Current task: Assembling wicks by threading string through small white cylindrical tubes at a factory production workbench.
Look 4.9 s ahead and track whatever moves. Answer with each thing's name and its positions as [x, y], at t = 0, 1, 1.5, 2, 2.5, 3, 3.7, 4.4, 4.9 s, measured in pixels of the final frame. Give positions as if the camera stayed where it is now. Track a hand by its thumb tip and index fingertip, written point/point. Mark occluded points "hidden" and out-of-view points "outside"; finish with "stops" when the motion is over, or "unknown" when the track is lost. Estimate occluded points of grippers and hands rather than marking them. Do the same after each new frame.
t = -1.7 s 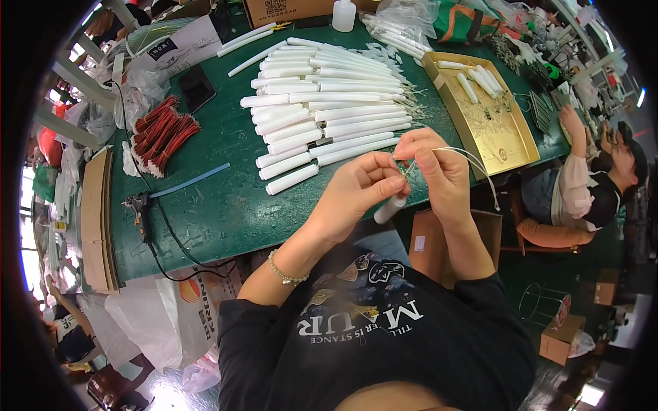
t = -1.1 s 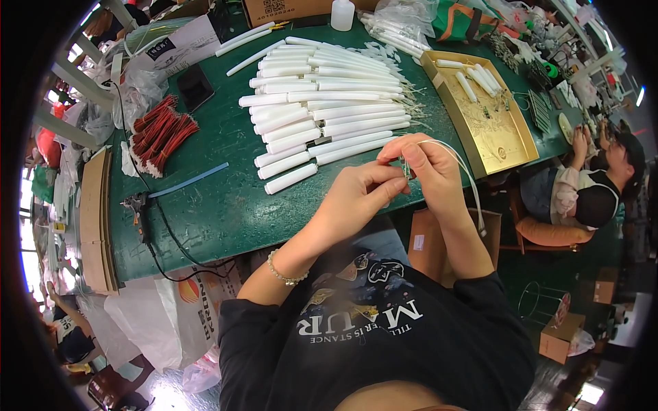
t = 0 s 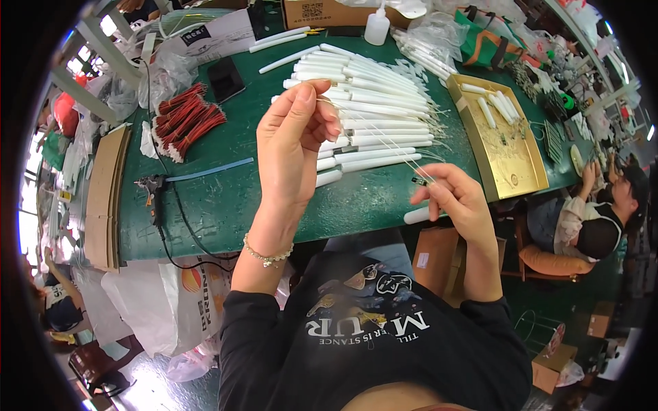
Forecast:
short white tube base with wires: [419, 215] [468, 120] [483, 111] [457, 148] [454, 155] [451, 158] [441, 169] [439, 175] hidden
long white tapered tube: [289, 59] [295, 58] [286, 56] [330, 189] [333, 191] [335, 186] [356, 204] [357, 206] [359, 211]
left hand: [304, 90]/[329, 85] [284, 61]/[278, 54] [274, 80]/[274, 71] [320, 210]/[330, 201] [323, 213]/[334, 204] [322, 209]/[337, 202] [342, 217]/[351, 213] [346, 217]/[351, 208] [351, 214]/[358, 215]
right hand: [432, 184]/[419, 177] [495, 95]/[489, 89] [516, 80]/[507, 72] [502, 84]/[490, 74] [498, 88]/[485, 79] [473, 98]/[462, 89] [417, 170]/[409, 165] [408, 179]/[404, 174] [400, 196]/[395, 191]

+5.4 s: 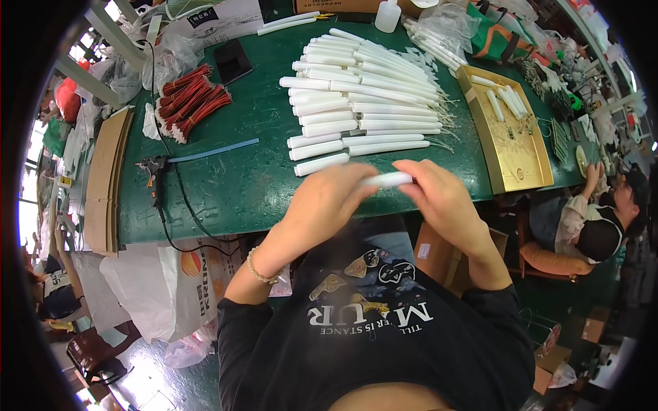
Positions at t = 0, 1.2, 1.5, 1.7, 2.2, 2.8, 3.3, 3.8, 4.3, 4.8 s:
long white tapered tube: [376, 182] [380, 133] [391, 134] stops
short white tube base with wires: [495, 105] [495, 105] [495, 105] [489, 103] [566, 100] [427, 208] [447, 222] [462, 190] [477, 179] [474, 189]
left hand: [372, 186]/[369, 174] [459, 126]/[460, 120] [444, 135]/[452, 128] [439, 137]/[454, 128] [484, 143]/[486, 132] [434, 157]/[440, 166] [406, 137]/[418, 151] [352, 60]/[364, 59] [291, 31]/[289, 26] [289, 22]/[280, 14]
right hand: [410, 185]/[403, 163] [479, 156]/[480, 140] [510, 109]/[509, 107] [487, 107]/[495, 108] [560, 102]/[556, 95] [478, 218]/[445, 164] [435, 192]/[428, 187] [473, 149]/[469, 152] [496, 146]/[491, 149] [497, 146]/[489, 150]

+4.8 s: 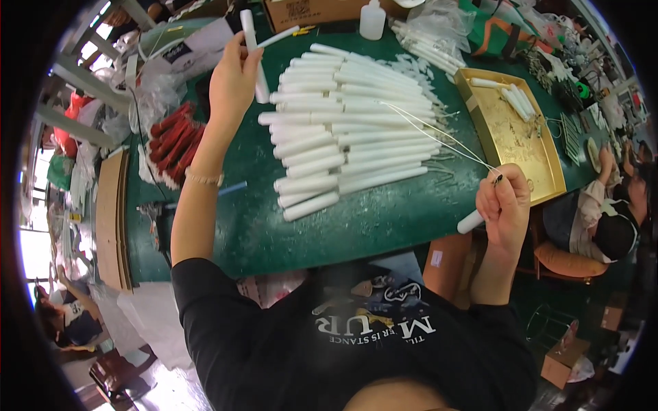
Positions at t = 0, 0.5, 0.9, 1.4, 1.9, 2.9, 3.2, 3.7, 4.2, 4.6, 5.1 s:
short white tube base with wires: [472, 221] [411, 279] [388, 299] [387, 296] [390, 291] [382, 261] [384, 254] [302, 175] [315, 164] [310, 169] [310, 169]
long white tapered tube: [254, 57] [272, 212] [279, 223] [280, 221] [280, 220] [299, 186] [303, 191] [338, 172] [369, 155] [361, 145] [386, 149]
short white tube base with wires: [485, 82] [485, 82] [485, 82] [485, 82] [485, 82] [485, 82] [485, 82] [485, 82] [485, 82] [485, 82] [472, 84]
left hand: [262, 51]/[252, 43] [248, 204]/[262, 202] [253, 215]/[266, 213] [254, 213]/[268, 212] [254, 213]/[267, 211] [287, 186]/[290, 153] [250, 160]/[264, 128] [218, 42]/outside [453, 140]/[474, 131] [429, 147]/[443, 142] [425, 163]/[445, 149]
right hand: [497, 168]/[489, 173] [468, 243]/[463, 242] [457, 265]/[446, 258] [447, 256]/[445, 254] [442, 250]/[439, 249] [362, 215]/[354, 209] [358, 225]/[349, 209] [320, 198]/[313, 167] [482, 179]/[482, 161] [508, 131]/[503, 124] [483, 88]/[481, 76]

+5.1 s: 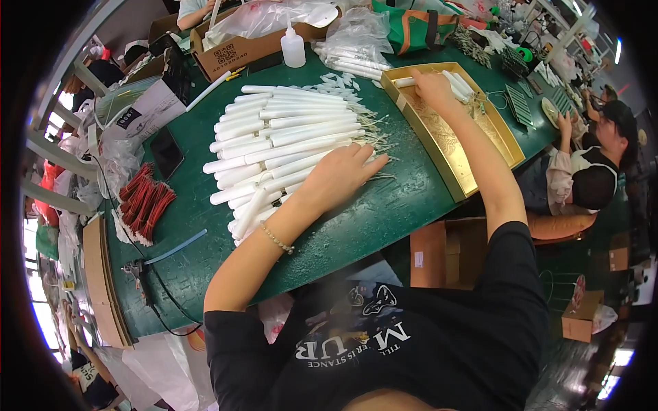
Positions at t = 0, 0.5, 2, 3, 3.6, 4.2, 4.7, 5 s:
short white tube base with wires: [407, 81] [508, 77] [388, 267] [384, 176] [367, 210] [342, 287] [342, 291] [351, 266]
long white tapered tube: [209, 90] [209, 90] [209, 90] [216, 84] [208, 161] [237, 251] [234, 254] [256, 261]
left hand: [365, 177]/[381, 158] [327, 239]/[329, 213] [249, 192]/[278, 183] [207, 96]/[204, 91] [203, 190]/[201, 172] [233, 276]/[228, 258] [233, 278]/[228, 262] [246, 283]/[239, 268]
right hand: [419, 82]/[416, 71] [492, 71]/[489, 63] [402, 234]/[392, 227] [434, 136]/[422, 141] [442, 140]/[421, 140] [395, 205]/[377, 211] [391, 210]/[372, 215] [352, 221]/[338, 219]

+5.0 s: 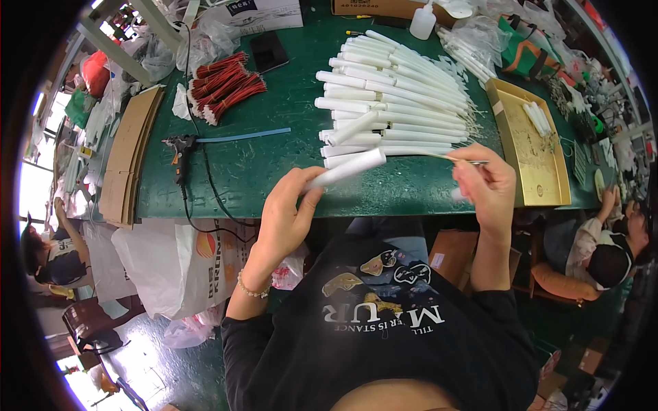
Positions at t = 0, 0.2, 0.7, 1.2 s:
long white tapered tube: [343, 171] [365, 183] [376, 190] [379, 193]
left hand: [319, 190]/[321, 172] [343, 197]/[341, 185] [359, 202]/[356, 191] [361, 206]/[362, 195]
right hand: [466, 162]/[456, 155] [437, 174]/[428, 165] [434, 182]/[427, 174] [434, 185]/[426, 176]

